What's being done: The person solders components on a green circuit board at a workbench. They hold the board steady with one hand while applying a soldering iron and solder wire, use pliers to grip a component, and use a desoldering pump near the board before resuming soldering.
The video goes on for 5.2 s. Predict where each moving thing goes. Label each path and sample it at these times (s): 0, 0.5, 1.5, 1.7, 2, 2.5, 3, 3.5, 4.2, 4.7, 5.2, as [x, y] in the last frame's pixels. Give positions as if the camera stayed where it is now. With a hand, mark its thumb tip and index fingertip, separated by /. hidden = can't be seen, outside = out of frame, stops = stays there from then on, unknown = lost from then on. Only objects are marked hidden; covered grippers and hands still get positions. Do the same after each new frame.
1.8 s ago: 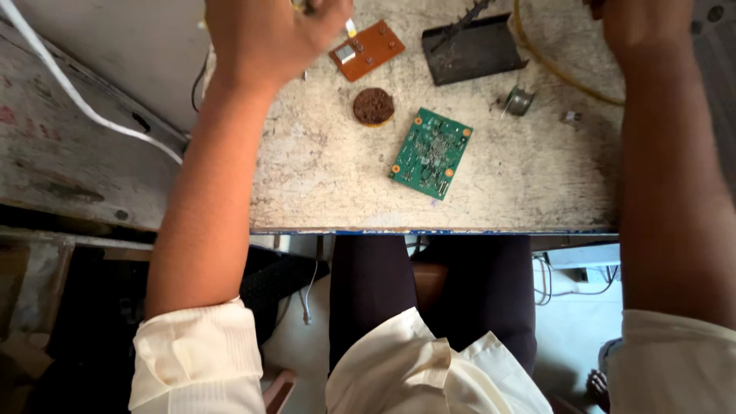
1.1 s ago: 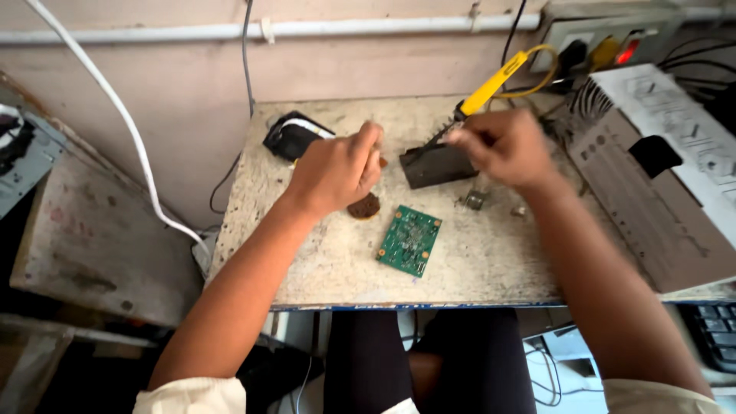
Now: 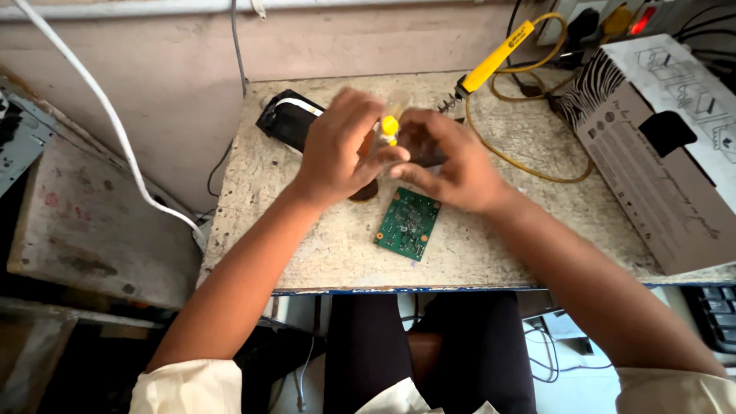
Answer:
desoldering pump with yellow ends: [388, 135] [467, 75] [437, 112] [429, 107] [410, 109] [401, 117] [394, 113] [404, 109] [433, 125] [433, 126] [429, 118]
green circuit board: [407, 223] [407, 223] [415, 203] [415, 201] [411, 201] [406, 203] [402, 205] [396, 204] [392, 205] [393, 206] [385, 206]
left hand: [412, 157]/[393, 113] [416, 168]/[411, 110] [410, 212]/[415, 155] [401, 209]/[403, 155] [386, 211]/[388, 155] [379, 215]/[383, 161] [368, 218]/[369, 164] [360, 221]/[364, 164] [365, 231]/[369, 170] [367, 232]/[371, 170] [359, 235]/[363, 173]
right hand: [396, 170]/[401, 124] [442, 92]/[448, 78] [450, 89]/[428, 100] [439, 87]/[421, 96] [415, 91]/[403, 101] [407, 100]/[395, 112] [395, 114]/[386, 124] [418, 98]/[400, 125] [473, 112]/[429, 157] [451, 106]/[430, 150] [441, 101]/[429, 131]

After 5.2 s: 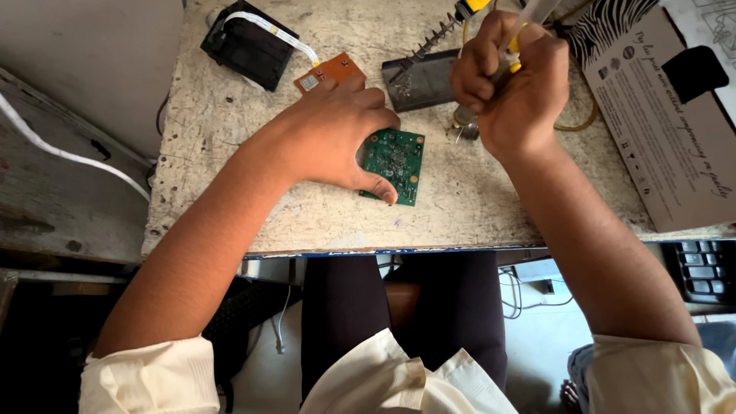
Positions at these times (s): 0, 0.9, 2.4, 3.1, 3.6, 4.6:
desoldering pump with yellow ends: [507, 58] [420, 73] [397, 110] [418, 100] [499, 86] [523, 102]
green circuit board: [392, 166] [366, 176] [353, 201] [361, 204] [362, 214] [362, 214]
left hand: [389, 216]/[388, 131] [366, 223]/[368, 141] [357, 240]/[357, 157] [369, 228]/[373, 147] [356, 150]/[357, 115] [359, 165]/[351, 124]
right hand: [538, 30]/[500, 77] [406, 75]/[417, 55] [395, 121]/[375, 137] [407, 107]/[400, 106] [545, 78]/[478, 107] [598, 104]/[498, 124]

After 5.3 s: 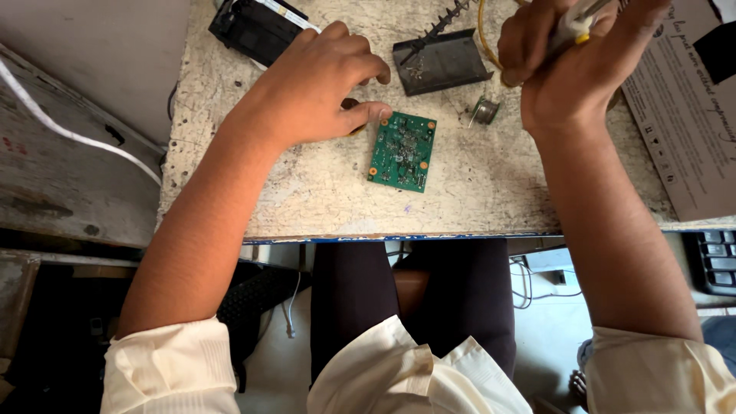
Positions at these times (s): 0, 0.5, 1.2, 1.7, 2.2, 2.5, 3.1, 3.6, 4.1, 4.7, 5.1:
desoldering pump with yellow ends: [569, 29] [592, 25] [554, 58] [552, 68] [564, 66] [527, 63] [436, 89] [440, 92] [435, 78] [414, 102] [414, 94]
left hand: [389, 120]/[380, 80] [400, 129]/[396, 76] [456, 140]/[476, 114] [469, 142]/[462, 125] [472, 146]/[474, 123] [478, 160]/[474, 112] [455, 185]/[461, 106] [450, 188]/[457, 104] [447, 169]/[455, 89] [432, 160]/[416, 84] [435, 154]/[422, 82]
right hand: [662, 4]/[544, 47] [718, 10]/[580, 56] outside/[570, 53] outside/[593, 36] outside/[597, 59] outside/[529, 53] [451, 38]/[421, 84] [455, 36]/[428, 87] [453, 33]/[426, 71] [423, 65]/[428, 90] [386, 127]/[392, 95]

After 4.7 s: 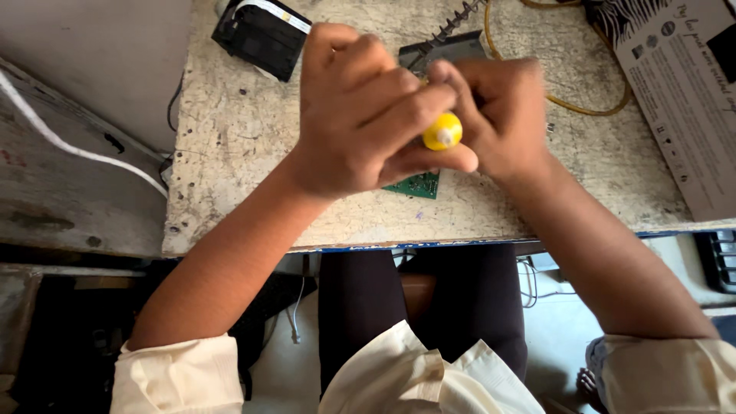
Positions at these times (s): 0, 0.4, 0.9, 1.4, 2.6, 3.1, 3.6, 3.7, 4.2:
desoldering pump with yellow ends: [439, 113] [446, 108] [454, 99] [453, 102] [417, 117] [421, 116] [381, 103] [383, 94] [384, 80]
red-handled pliers: hidden hidden hidden hidden hidden hidden [653, 193] [533, 133] [473, 126]
left hand: [465, 176]/[447, 97] [477, 174]/[463, 100] [460, 136]/[462, 107] [455, 133]/[454, 109] [439, 131]/[434, 102] [452, 135]/[440, 100] [434, 124]/[413, 88] [427, 124]/[402, 81] [411, 108]/[403, 63]
right hand: [446, 74]/[448, 98] [410, 139]/[417, 107] [427, 113]/[421, 72] [426, 106]/[424, 80] unknown

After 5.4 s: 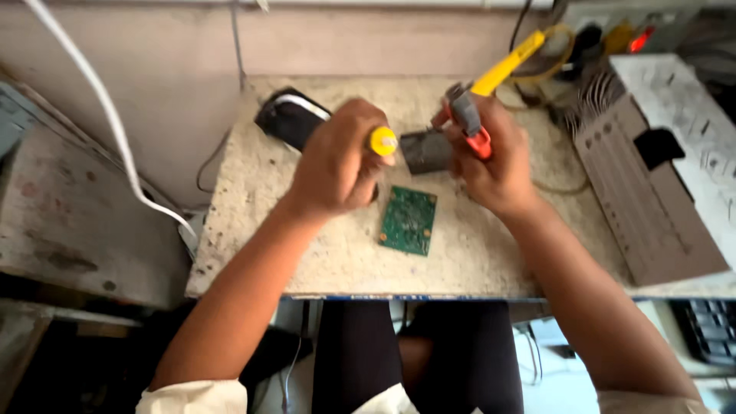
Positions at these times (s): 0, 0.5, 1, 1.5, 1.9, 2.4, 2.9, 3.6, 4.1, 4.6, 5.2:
desoldering pump with yellow ends: [377, 139] [367, 149] [370, 157] [372, 159] [368, 158] [373, 161] [378, 171] [383, 181] [399, 202] [395, 171] [398, 174]
red-handled pliers: [467, 121] [438, 152] [450, 141] [455, 148] [450, 152] [454, 155] [457, 155] [460, 162] [471, 173] [470, 160] [465, 152]
left hand: [397, 154]/[384, 129] [390, 171]/[376, 131] [386, 172]/[376, 141] [388, 174]/[377, 145] [384, 176]/[376, 145] [392, 177]/[380, 147] [393, 190]/[383, 165] [381, 205]/[376, 186] [393, 212]/[383, 227] [385, 171]/[409, 185] [392, 174]/[412, 179]
right hand: [461, 137]/[450, 105] [458, 138]/[456, 93] [476, 128]/[482, 90] [460, 134]/[494, 101] [454, 152]/[483, 121] [455, 152]/[487, 123] [464, 156]/[484, 117] [463, 163]/[485, 126] [467, 170]/[484, 123] [466, 145]/[472, 119] [489, 143]/[482, 105]

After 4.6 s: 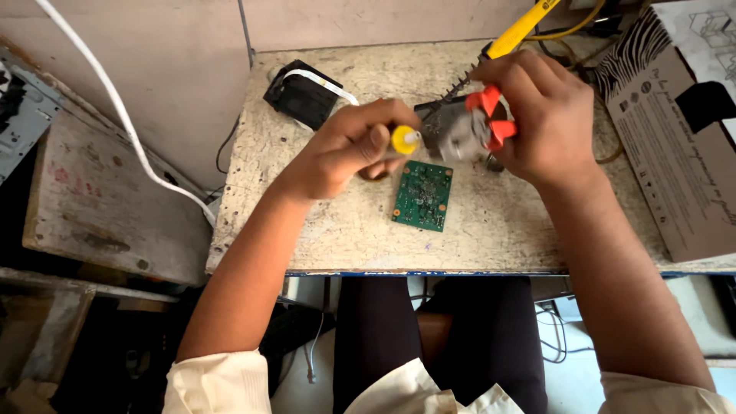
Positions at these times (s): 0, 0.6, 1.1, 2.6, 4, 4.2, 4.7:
desoldering pump with yellow ends: [397, 137] [400, 140] [402, 147] [374, 118] [362, 161] [362, 162] [363, 100]
red-handled pliers: [481, 124] [476, 116] [476, 122] [492, 133] [470, 135] [469, 135] [478, 120]
left hand: [385, 136]/[413, 152] [392, 139]/[417, 146] [393, 141]/[418, 156] [366, 121]/[386, 107] [348, 175]/[373, 156] [349, 174]/[373, 159] [350, 118]/[377, 100]
right hand: [477, 108]/[483, 78] [503, 105]/[495, 61] [497, 102]/[499, 60] [455, 158]/[451, 147] [474, 138]/[482, 112] [476, 138]/[482, 115] [489, 128]/[502, 95]

